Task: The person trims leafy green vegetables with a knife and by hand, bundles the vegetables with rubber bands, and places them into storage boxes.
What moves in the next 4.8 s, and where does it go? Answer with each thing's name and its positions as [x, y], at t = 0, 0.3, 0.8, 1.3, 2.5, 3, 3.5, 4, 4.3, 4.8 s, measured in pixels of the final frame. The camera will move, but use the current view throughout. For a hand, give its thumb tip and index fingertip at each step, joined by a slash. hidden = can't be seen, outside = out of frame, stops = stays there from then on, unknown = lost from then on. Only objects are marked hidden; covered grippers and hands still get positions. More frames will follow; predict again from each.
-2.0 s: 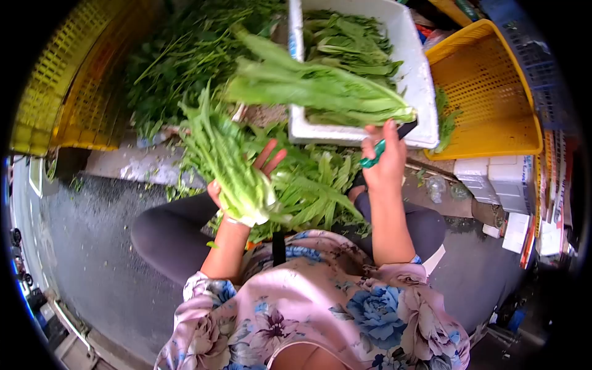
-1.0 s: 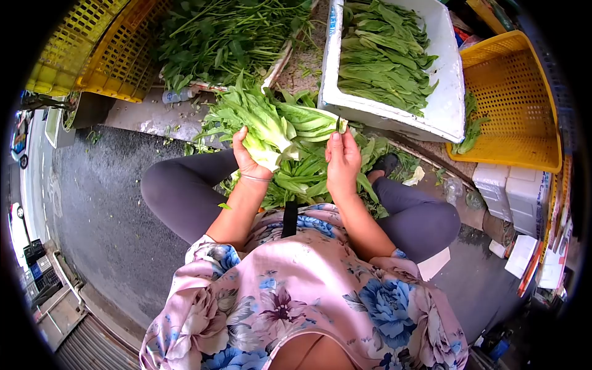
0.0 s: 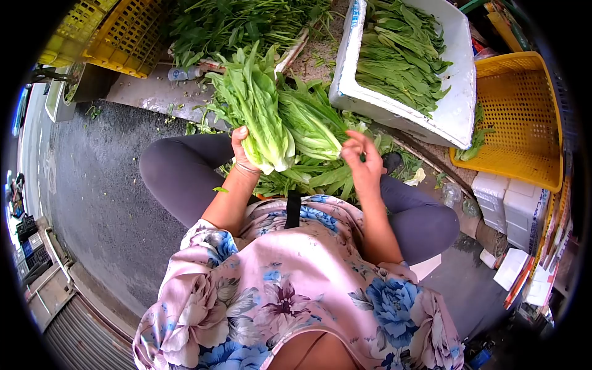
single lettuce head: [310, 125] [308, 109] [329, 110] [322, 106] [272, 105] [279, 109] [275, 112] [269, 106] [268, 109] [273, 106]
small green-handled knife: [355, 145] [358, 145] [373, 148] hidden [301, 158] [327, 140] [320, 138] [317, 133] [315, 130] [313, 126]
left hand: [241, 129]/[265, 108] [238, 132]/[267, 104] [238, 129]/[266, 102] [254, 126]/[279, 111] [272, 132]/[288, 124] [266, 128]/[288, 121] [262, 127]/[283, 116] [259, 121]/[278, 111] [262, 122]/[280, 115] [260, 121]/[282, 115]
right hand: [342, 150]/[346, 136] [341, 139]/[340, 138] [358, 137]/[361, 127] [344, 136]/[355, 122] [298, 153]/[293, 135] [308, 140]/[314, 131] [306, 136]/[311, 137] [297, 142]/[317, 117] [285, 136]/[288, 119] [297, 118]/[295, 117]

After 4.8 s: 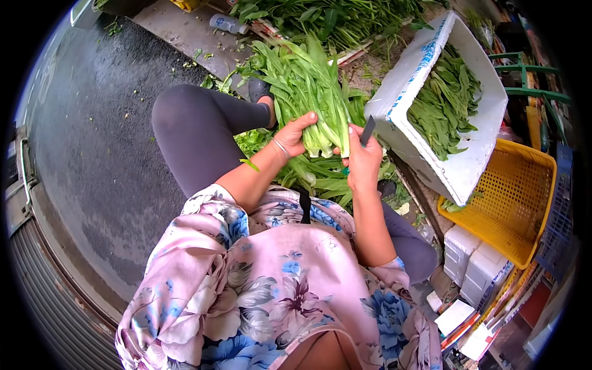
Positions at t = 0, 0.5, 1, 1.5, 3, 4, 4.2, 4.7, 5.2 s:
bunch of green lettuce: [308, 100] [306, 101] [304, 97] [304, 97] [310, 90] [361, 90] [384, 86] [390, 85] [338, 106]
single lettuce head: [331, 104] [324, 102] [321, 96] hidden hidden hidden hidden hidden hidden
small green-handled knife: [363, 141] [359, 137] [353, 146] [356, 164] [406, 171] [409, 167] stops
left hand: [313, 112]/[330, 114] [310, 112]/[327, 114] [305, 108]/[325, 106] [298, 105]/[323, 103] [291, 97]/[320, 88] [352, 100]/[373, 99] [381, 114]/[387, 110] [395, 147]/[378, 112] [313, 193]/[294, 154]
right hand: [353, 127]/[348, 124] [344, 128]/[344, 128] [329, 141]/[337, 139] [342, 152]/[352, 152] [413, 162]/[406, 154] [419, 146]/[394, 120] [397, 148]/[408, 110] [383, 163]/[387, 128] [367, 163]/[379, 111]

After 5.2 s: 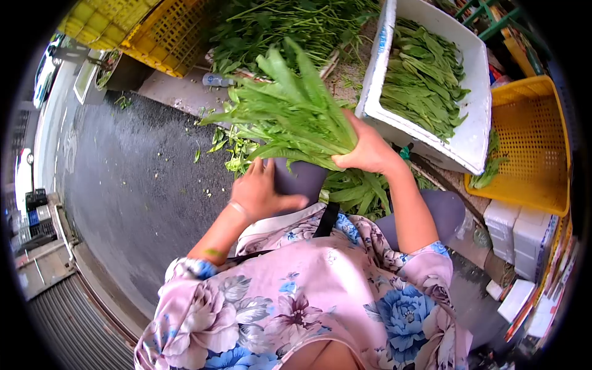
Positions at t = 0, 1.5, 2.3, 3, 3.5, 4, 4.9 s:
bunch of green lettuce: [294, 118] [289, 149] [283, 129] [301, 116] [282, 123] [262, 150] [221, 155]
left hand: [299, 197]/[279, 170] [291, 169]/[302, 120] [279, 152]/[285, 99] [309, 121]/[301, 92] [277, 145]/[284, 92] [260, 178]/[254, 120] [246, 175]/[237, 125]
right hand: [337, 157]/[333, 109] [336, 139]/[330, 106] [467, 223]/[466, 224] [479, 200]/[479, 201] [485, 212]/[484, 211] [487, 160]/[490, 156] [245, 118]/[241, 116]

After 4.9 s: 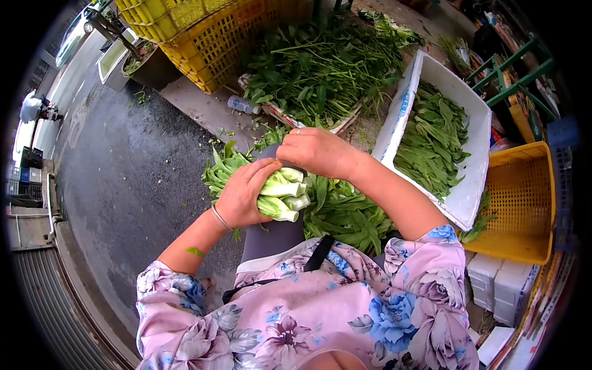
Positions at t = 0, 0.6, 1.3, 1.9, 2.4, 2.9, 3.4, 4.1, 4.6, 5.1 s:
bunch of green lettuce: [259, 188] [263, 185] [256, 185] [258, 185] [259, 185] [247, 182] [248, 182] [259, 184] [270, 187] [274, 185]
thin rubber band: [280, 162] [272, 162] [271, 154] [274, 152] [282, 153] [282, 158] [278, 152] [283, 149] [312, 164] [298, 203]
left hand: [276, 210]/[281, 165] [278, 208]/[283, 165] [275, 208]/[283, 166] [280, 208]/[284, 167] [278, 208]/[283, 167] [277, 208]/[283, 169] [273, 209]/[279, 167] [275, 210]/[286, 165] [282, 208]/[300, 152] [295, 199]/[292, 140]
right hand: [289, 161]/[287, 158] [282, 165]/[282, 160] [274, 148]/[273, 143] [272, 139]/[271, 135] [289, 142]/[286, 135] [300, 135]/[301, 143] [280, 140]/[278, 128] [293, 122]/[293, 131] [328, 177]/[352, 182] [313, 216]/[299, 234]

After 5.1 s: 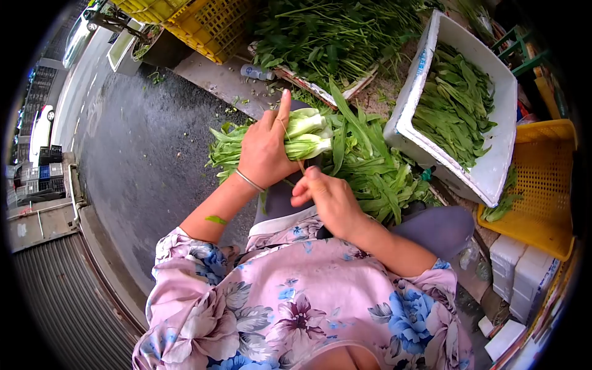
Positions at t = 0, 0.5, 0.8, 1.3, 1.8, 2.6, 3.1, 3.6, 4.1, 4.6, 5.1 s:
bunch of green lettuce: [273, 142] [273, 146] [266, 148] [287, 142] [294, 149] [276, 133] [351, 100] [349, 136] [333, 128] [328, 131] [315, 129]
small green-handled knife: [427, 173] [427, 173] [427, 173] [427, 173] [427, 173] [427, 173] [427, 173] [427, 173] [411, 178] [342, 132] [370, 153]
thin rubber band: [298, 159] [294, 101] [304, 115] [320, 138] hidden hidden hidden hidden hidden hidden hidden
left hand: [299, 156]/[288, 92] [317, 163]/[302, 116] [300, 121]/[292, 116] [304, 121]/[308, 121] [304, 140]/[307, 136] [290, 156]/[307, 141] [311, 137]/[326, 102] [341, 143]/[356, 144] [338, 141]/[345, 141] [338, 155]/[327, 131] [323, 157]/[301, 125]
right hand: [312, 171]/[300, 193] [280, 74]/[281, 80] [296, 128]/[310, 134] [349, 158]/[338, 144] [335, 141]/[329, 141] [336, 129]/[314, 123] [365, 151]/[337, 135] [382, 161]/[372, 174] [415, 168]/[407, 165] [344, 137]/[348, 121] [361, 138]/[368, 125]

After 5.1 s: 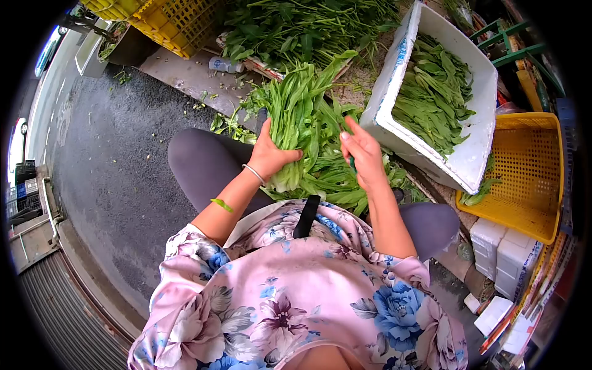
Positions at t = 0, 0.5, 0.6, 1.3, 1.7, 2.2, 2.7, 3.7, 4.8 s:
bunch of green lettuce: [291, 125] [290, 121] [291, 121] [293, 133] [281, 151] [269, 89] [497, 169] [488, 170] [487, 159]
small green-handled knife: [350, 148] [373, 140] [357, 147] [365, 144] [349, 127] [373, 144] [469, 210] hidden hidden
left hand: [301, 154]/[276, 121] [291, 160]/[265, 114] [292, 160]/[267, 112] [266, 166]/[272, 109] [248, 172]/[277, 121] [266, 128]/[266, 97] [515, 170]/[498, 149] [424, 139]/[415, 136] unknown
right hand: [342, 133]/[348, 119] [378, 123]/[374, 104] [364, 133]/[355, 113] [375, 122]/[364, 118] [349, 113]/[341, 114] [370, 159]/[379, 161] [482, 214]/[474, 193] [481, 164]/[485, 177] [482, 151]/[482, 155]

